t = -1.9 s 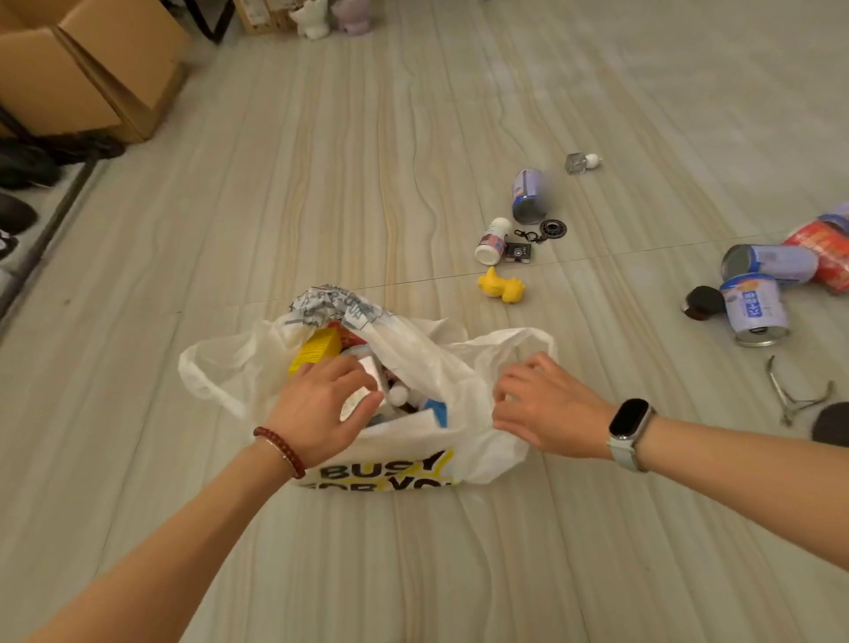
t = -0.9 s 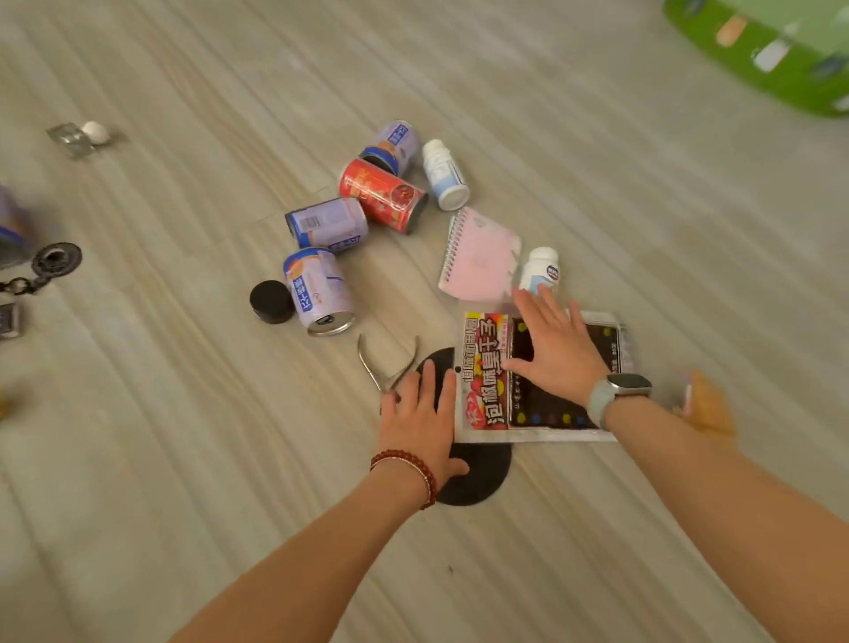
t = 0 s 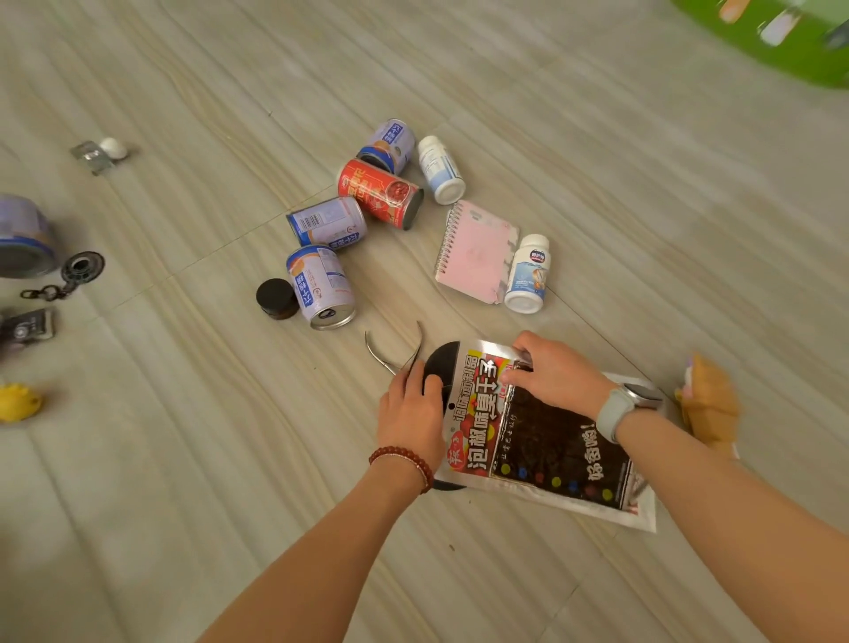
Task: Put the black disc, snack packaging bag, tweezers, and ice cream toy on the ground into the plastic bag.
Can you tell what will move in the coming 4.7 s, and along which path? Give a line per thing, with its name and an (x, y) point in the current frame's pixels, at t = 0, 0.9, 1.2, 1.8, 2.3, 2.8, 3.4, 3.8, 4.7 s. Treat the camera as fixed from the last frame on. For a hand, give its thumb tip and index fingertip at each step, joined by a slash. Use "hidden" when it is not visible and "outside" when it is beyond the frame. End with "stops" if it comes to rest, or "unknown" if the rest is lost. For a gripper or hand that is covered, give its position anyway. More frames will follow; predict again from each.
black discs: (444, 398) (342, 390) outside outside outside outside outside hidden hidden
black and red snack bag: (547, 435) (494, 416) (168, 470) hidden hidden hidden hidden hidden hidden
left hand: (440, 411)/(437, 378) (335, 384)/(321, 314) outside outside outside unknown
right hand: (497, 372)/(519, 360) (462, 347)/(483, 344) (220, 331)/(193, 326) outside outside outside outside outside unknown

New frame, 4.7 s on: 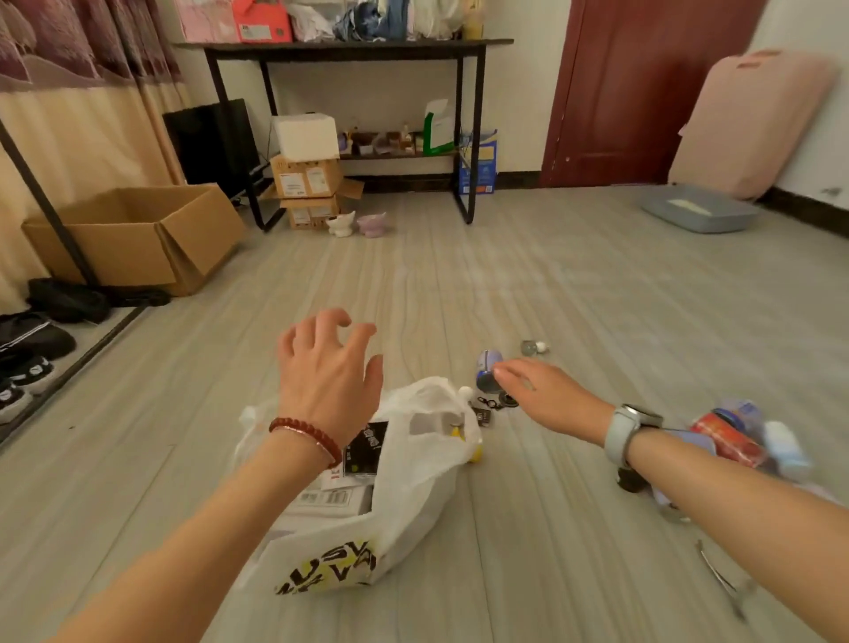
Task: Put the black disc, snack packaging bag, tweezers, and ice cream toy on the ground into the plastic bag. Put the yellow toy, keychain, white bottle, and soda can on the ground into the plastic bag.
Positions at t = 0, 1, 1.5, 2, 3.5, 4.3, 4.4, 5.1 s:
white plastic bag: (365, 491) (365, 491) (365, 491) (365, 491) (365, 491) (373, 476) (375, 463) (382, 493)
metal tweezers: (727, 583) (727, 583) (756, 610) (740, 597) hidden hidden hidden hidden
ice cream toy: hidden outside outside outside (320, 435) (465, 482) stops
left hand: (372, 360)/(363, 333) (790, 618)/(736, 557) (760, 630)/(742, 581) (727, 574)/(715, 567) (297, 436)/(293, 415) (249, 440)/(254, 437) (241, 423)/(250, 424) (365, 397)/(333, 384)
right hand: (495, 368)/(495, 387) outside outside outside (325, 440)/(337, 435) (423, 383)/(415, 387) (430, 367)/(418, 367) (419, 419)/(429, 406)

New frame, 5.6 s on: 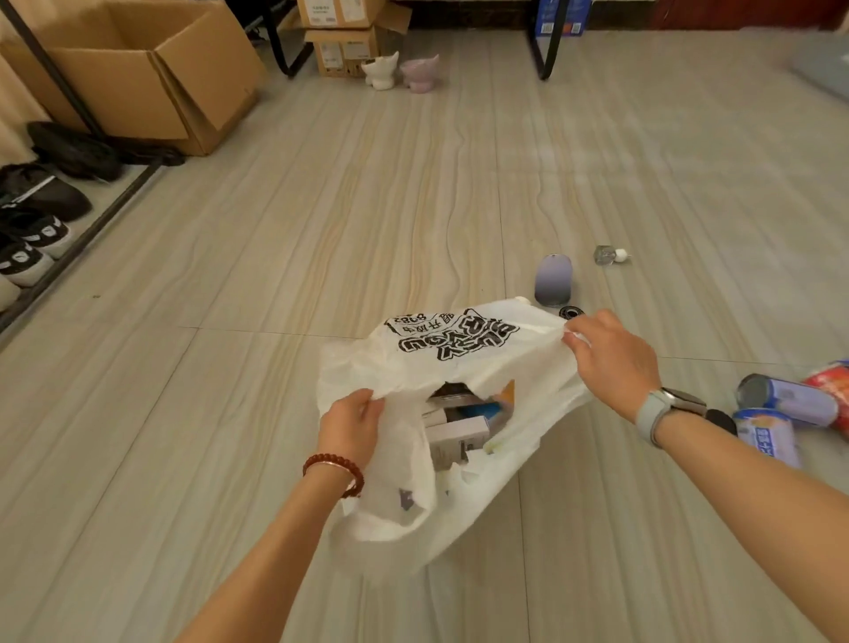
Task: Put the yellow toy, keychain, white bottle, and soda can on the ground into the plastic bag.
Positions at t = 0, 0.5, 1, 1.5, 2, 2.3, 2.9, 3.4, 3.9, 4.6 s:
white plastic bag: (444, 418) (453, 418) (458, 453) (454, 459) (435, 435) (458, 457) (441, 457) (430, 435) (419, 433) (429, 424)
left hand: (377, 396)/(379, 419) (380, 378)/(387, 382) (362, 427)/(361, 428) (383, 449)/(394, 448) (359, 414)/(346, 423) (419, 414)/(416, 374) (347, 428)/(360, 420) (325, 395)/(316, 390) (385, 456)/(348, 421) (307, 379)/(315, 403)
right hand: (565, 329)/(564, 327) (570, 350)/(555, 336) (549, 371)/(545, 380) (559, 375)/(552, 391) (534, 369)/(549, 384) (526, 399)/(520, 384) (537, 390)/(529, 394) (511, 362)/(512, 373) (515, 405)/(524, 391) (552, 396)/(532, 392)

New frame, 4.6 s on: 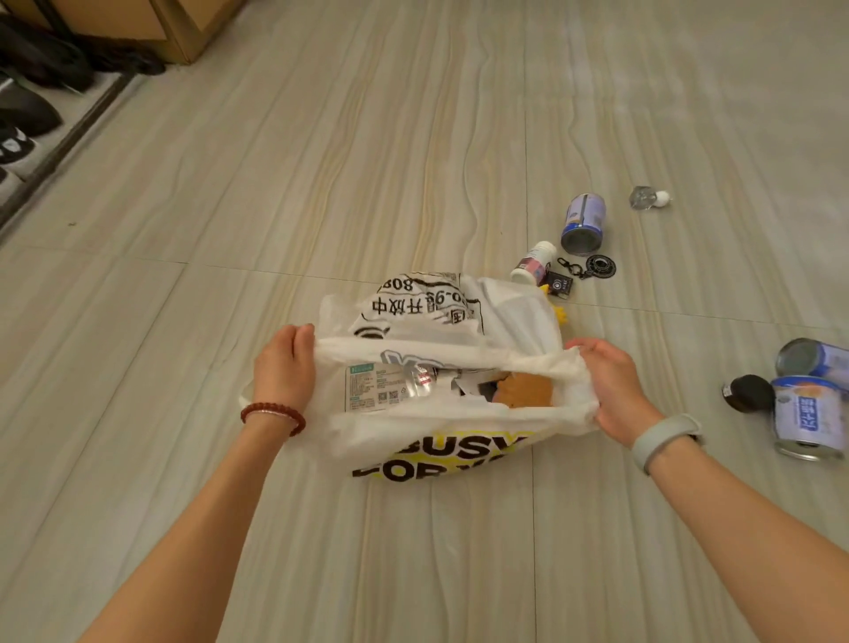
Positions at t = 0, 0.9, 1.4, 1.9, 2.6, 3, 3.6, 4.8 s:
yellow toy: (554, 305) (560, 302) (562, 300) (513, 305) (421, 402) (412, 483) stops
black keychain: (578, 270) (578, 270) (568, 285) (587, 279) (493, 336) (508, 398) stops
white bottle with pink label: (533, 264) (533, 264) (533, 264) (533, 264) (533, 264) (533, 264) (542, 258) (516, 387)
lavender can: (584, 224) (584, 224) (584, 224) (584, 224) (584, 224) (584, 224) (584, 224) (645, 345)
left hand: (302, 324)/(312, 352) (577, 309)/(567, 286) (588, 313)/(572, 289) (571, 320)/(520, 289) (466, 412)/(404, 364) (491, 331)/(468, 313) (553, 267)/(526, 248) (557, 410)/(494, 360)
right hand: (578, 354)/(557, 349) (631, 293)/(614, 284) (560, 310)/(566, 294) (595, 281)/(586, 262) (511, 328)/(489, 318) (559, 303)/(531, 294) (592, 211)/(607, 222) (640, 365)/(628, 323)

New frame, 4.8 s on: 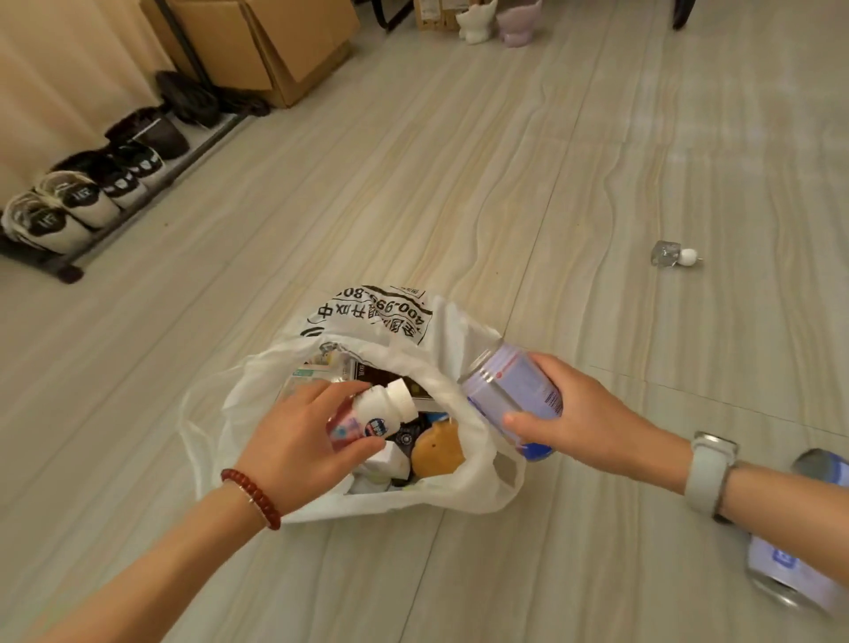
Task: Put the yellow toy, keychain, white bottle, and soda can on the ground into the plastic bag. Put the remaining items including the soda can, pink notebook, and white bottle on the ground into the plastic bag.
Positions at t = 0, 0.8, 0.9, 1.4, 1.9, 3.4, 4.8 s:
white plastic bag: (371, 404) (371, 404) (371, 404) (373, 400) (386, 357) (452, 395) (452, 395)
white bottle with pink label: (373, 412) (340, 388) (340, 388) (340, 388) (340, 388) hidden hidden
lavender can: (513, 399) (414, 379) (414, 383) (423, 390) (423, 390) hidden hidden
lavender can: (793, 573) (793, 573) (793, 573) (793, 573) (793, 573) (824, 541) (492, 340)
left hand: (385, 440)/(372, 384) (322, 392)/(291, 343) (322, 391)/(290, 345) (283, 436)/(246, 419) (218, 334)/(237, 345) (718, 510)/(727, 472) (453, 381)/(440, 364)
right hand: (493, 418)/(497, 372) (404, 402)/(431, 358) (413, 410)/(428, 352) (459, 437)/(485, 400) (551, 273)/(538, 252) (785, 606)/(785, 521) (472, 368)/(481, 303)

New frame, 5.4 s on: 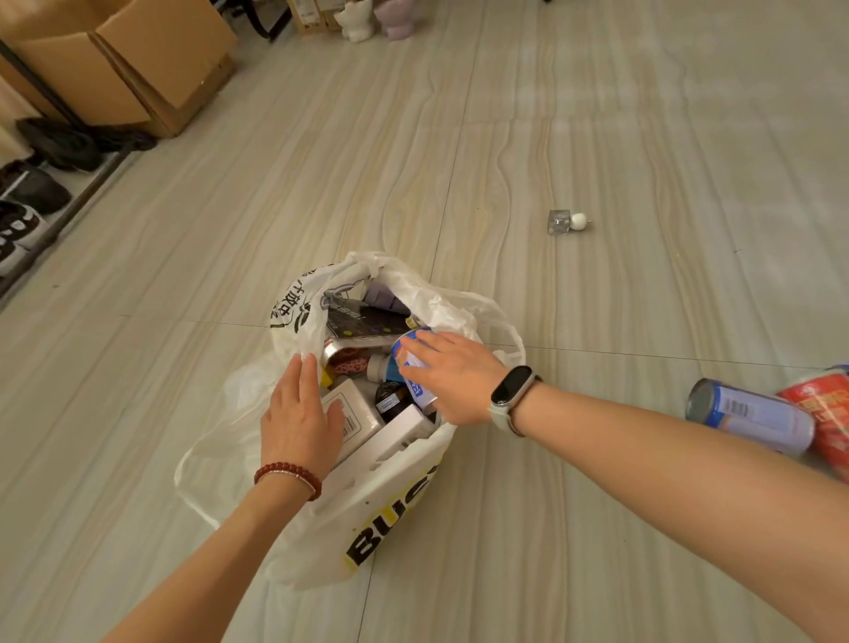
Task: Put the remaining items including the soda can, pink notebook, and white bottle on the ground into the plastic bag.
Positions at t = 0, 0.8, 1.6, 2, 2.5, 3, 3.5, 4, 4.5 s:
lavender can: (418, 367) (451, 383) stops
lavender can: (749, 416) (749, 416) (653, 431) (399, 373) (333, 358) (346, 365) (346, 365) hidden hidden
red can: (821, 414) (817, 396) (790, 447) (537, 385) (387, 352) (389, 354) (422, 357) hidden hidden
pink spiral notebook: outside outside outside outside outside outside outside outside (823, 572)
left hand: (335, 397)/(310, 349) (657, 414)/(662, 360) (668, 461)/(646, 396) (413, 405)/(379, 347) (313, 378)/(317, 365) (351, 355)/(342, 328) (654, 416)/(644, 385) (829, 552)/(782, 498) (758, 547)/(713, 494)
right hand: (428, 392)/(395, 355) (807, 415)/(795, 383) (770, 465)/(775, 430) (534, 389)/(539, 348) (387, 364)/(403, 320) (404, 360)/(400, 313) (801, 449)/(763, 423) outside outside

